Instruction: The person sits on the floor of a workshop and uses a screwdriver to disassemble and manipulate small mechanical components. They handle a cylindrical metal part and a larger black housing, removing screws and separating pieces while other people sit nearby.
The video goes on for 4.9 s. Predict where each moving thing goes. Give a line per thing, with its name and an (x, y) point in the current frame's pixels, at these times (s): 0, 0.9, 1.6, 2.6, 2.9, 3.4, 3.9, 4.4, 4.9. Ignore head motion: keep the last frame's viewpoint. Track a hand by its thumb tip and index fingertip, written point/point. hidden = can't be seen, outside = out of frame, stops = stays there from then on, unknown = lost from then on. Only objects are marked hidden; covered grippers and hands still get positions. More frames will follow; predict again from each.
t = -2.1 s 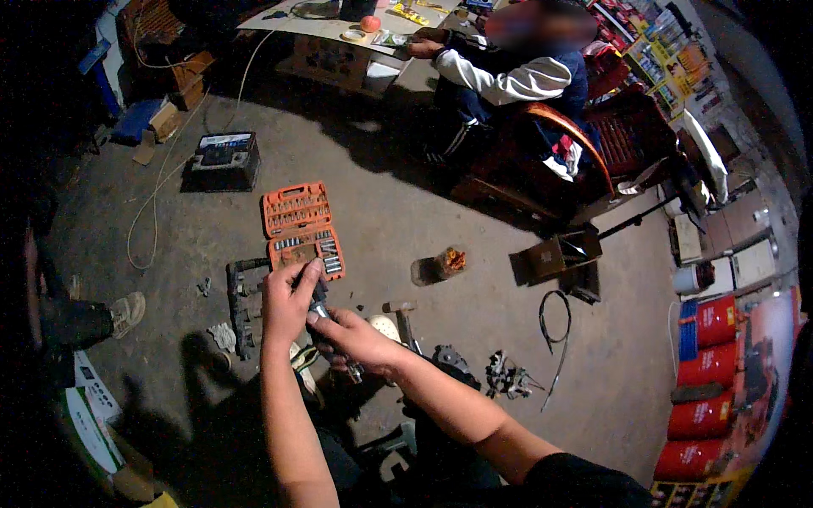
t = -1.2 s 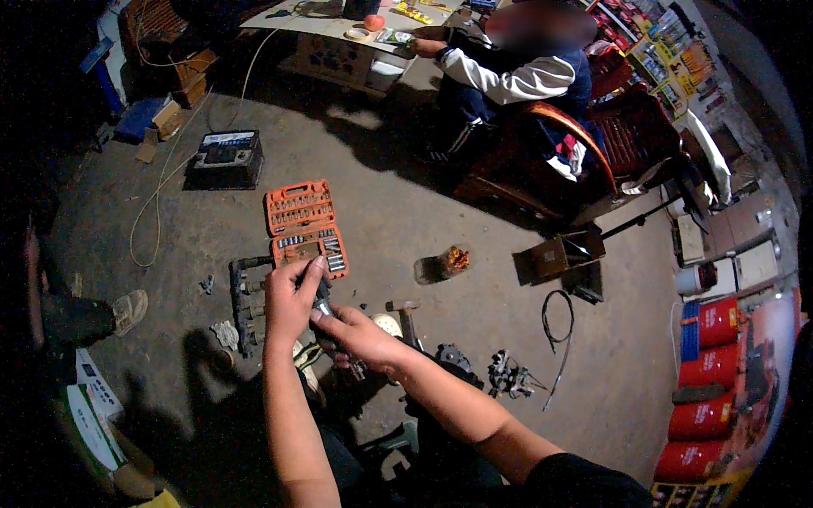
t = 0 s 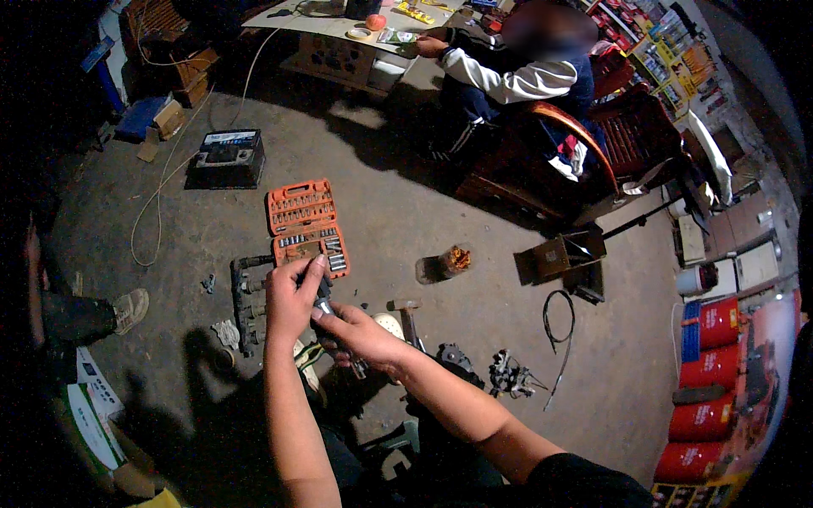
black ignition coil with cylindrical metal shaft: (325, 310) (317, 311) (309, 307) (311, 312) stops
left hand: (323, 260)/(321, 271) (309, 260)/(310, 268) (312, 273)/(312, 272) (298, 270)/(306, 276) (310, 272)/(309, 272) (305, 272)/(305, 271) (304, 269)/(303, 276) stops
right hand: (315, 313)/(315, 325) (309, 318)/(315, 329) (310, 323)/(317, 326) (307, 329)/(305, 318) (303, 324)/(306, 318) (300, 326)/(305, 325) (299, 327)/(300, 326) stops

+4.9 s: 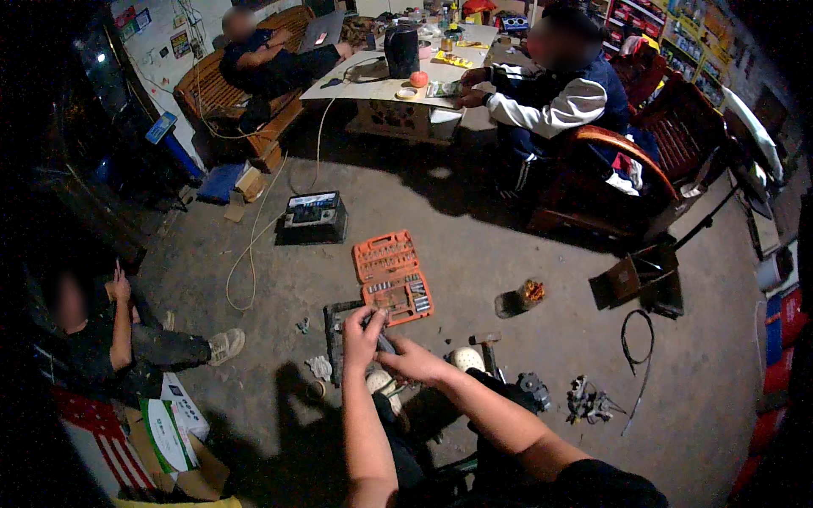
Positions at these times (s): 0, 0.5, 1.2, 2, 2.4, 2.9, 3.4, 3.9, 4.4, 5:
left hand: (382, 312)/(381, 317) (380, 311)/(380, 316) (381, 311)/(382, 318) (381, 311)/(382, 313) (383, 310)/(385, 314) (361, 298)/(376, 314) (369, 300)/(380, 311) stops
right hand: (375, 356)/(379, 355) (377, 355)/(379, 355) (376, 354)/(379, 355) (377, 356)/(381, 358) (378, 360)/(384, 361) (378, 348)/(386, 360) (380, 350)/(387, 364) (379, 350)/(387, 363) (381, 354)/(391, 366) (381, 370)/(382, 366)

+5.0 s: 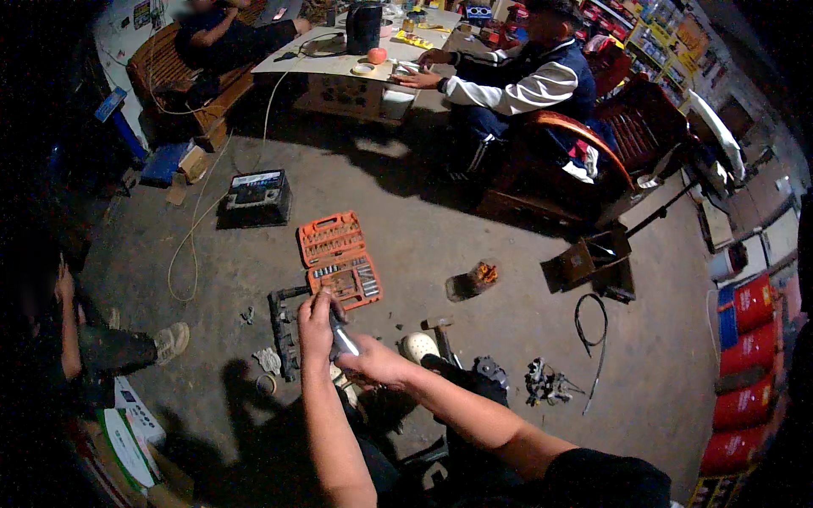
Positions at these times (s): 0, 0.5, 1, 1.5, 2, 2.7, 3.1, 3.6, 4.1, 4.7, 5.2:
black ignition coil with cylindrical metal shaft: (343, 339) (332, 337) (337, 340) (331, 338) (328, 335) (324, 326) (320, 334) (319, 357) (324, 362) (337, 331) (388, 275)
left hand: (322, 287)/(336, 304) (306, 285)/(321, 294) (318, 282)/(329, 293) (304, 280)/(316, 301) (281, 283)/(307, 304) (293, 281)/(313, 305) (284, 279)/(303, 303) (301, 283)/(309, 314) (313, 287)/(319, 317) (325, 277)/(333, 280) (373, 293)/(365, 275)
right hand: (339, 362)/(339, 358) (329, 353)/(326, 350) (326, 355)/(332, 358) (326, 354)/(334, 359) (337, 332)/(337, 353) (333, 334)/(345, 347) (331, 345)/(339, 357) (332, 391)/(340, 379) (336, 401)/(326, 382) (340, 367)/(330, 364) (376, 294)/(378, 293)

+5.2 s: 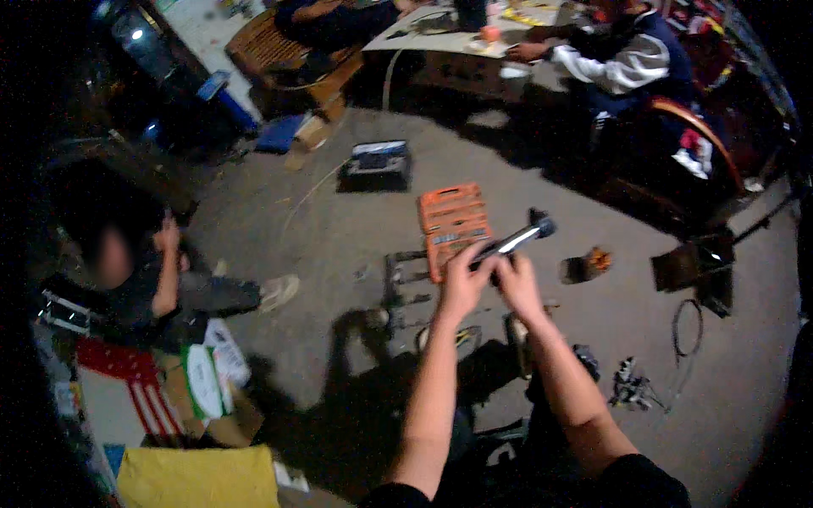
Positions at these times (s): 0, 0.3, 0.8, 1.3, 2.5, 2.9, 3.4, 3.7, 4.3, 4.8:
black ignition coil with cylindrical metal shaft: (508, 243) (511, 229) (517, 234) (508, 238) (505, 242) (493, 244) (456, 250) (470, 250) (476, 242) (489, 244)
left hand: (493, 258)/(487, 240) (476, 245)/(474, 235) (482, 244)/(479, 237) (502, 263)/(500, 250) (487, 256)/(488, 246) (456, 244)/(469, 241) (419, 240)/(419, 241) (464, 243)/(463, 242) (474, 241)/(466, 234) (495, 270)/(484, 239)
right hand: (495, 259)/(496, 259) (514, 239)/(510, 249) (522, 228)/(516, 235) (507, 240)/(510, 237) (509, 235)/(507, 238) (490, 253)/(492, 245) (472, 261)/(499, 234) (475, 260)/(484, 264) (485, 251)/(487, 252) (506, 240)/(485, 233)

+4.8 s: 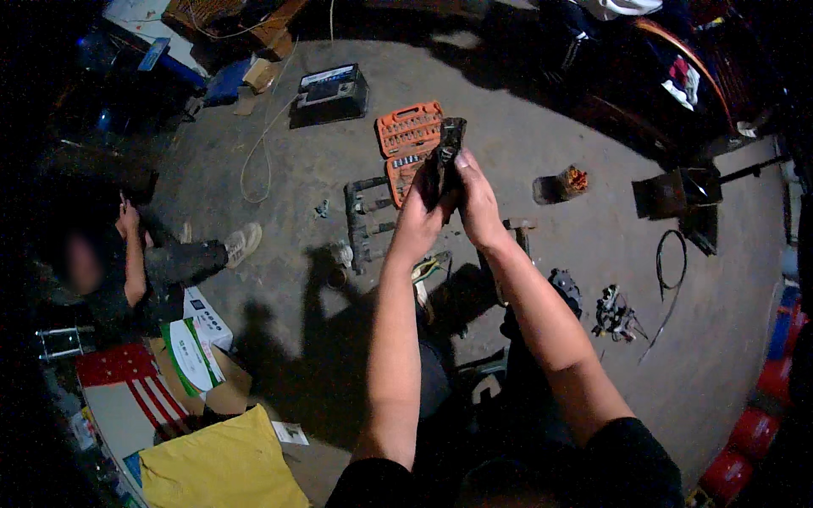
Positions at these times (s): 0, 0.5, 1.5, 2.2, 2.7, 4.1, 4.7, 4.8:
black ignition coil with cylindrical metal shaft: (443, 163) (428, 175) (438, 165) (389, 209) (375, 223) (386, 238) (378, 239) (391, 240)
left hand: (453, 192)/(438, 158) (432, 190)/(423, 167) (444, 198)/(444, 196) (380, 198)/(391, 208) (361, 205)/(375, 211) (368, 220)/(384, 224) (367, 228)/(389, 220) (375, 228)/(400, 221)
right hand: (463, 157)/(438, 151) (439, 176)/(428, 169) (447, 170)/(444, 164) (528, 298)/(538, 297) (528, 307)/(541, 307) (492, 344)/(488, 351) (488, 318)/(484, 325) (493, 317)/(488, 324)

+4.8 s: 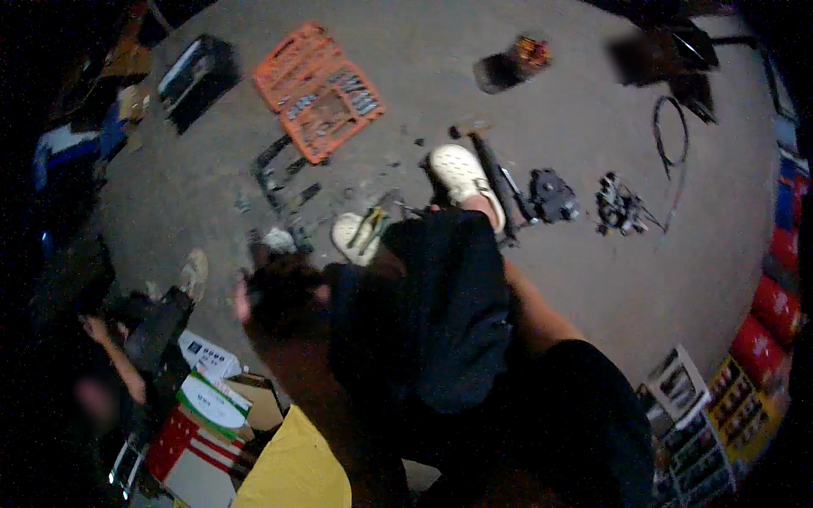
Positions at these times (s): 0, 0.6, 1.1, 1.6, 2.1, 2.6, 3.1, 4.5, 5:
black ignition coil with cylindrical metal shaft: (273, 282) (286, 258) (275, 206) (209, 219) (204, 216) (204, 215) (207, 223) (208, 219) (189, 224)
black-handled screwdriver: hidden (514, 248) (513, 147) (265, 231) (247, 213) (258, 209) (269, 233) (274, 227) (258, 244)
left hand: (245, 281)/(274, 246) (255, 246)/(272, 243) (280, 206)/(292, 199) (234, 228)/(237, 217) (240, 220)/(228, 213) (244, 222)/(234, 217) (249, 229)/(242, 219) (222, 237)/(230, 220) (203, 247)/(207, 225)
right hand: (472, 261)/(468, 268) (510, 254)/(517, 253) (515, 168)/(505, 134) (279, 252)/(263, 215) (278, 237)/(259, 204) (288, 234)/(269, 203) (297, 254)/(265, 215) (295, 246)/(286, 215) (292, 270)/(266, 226)

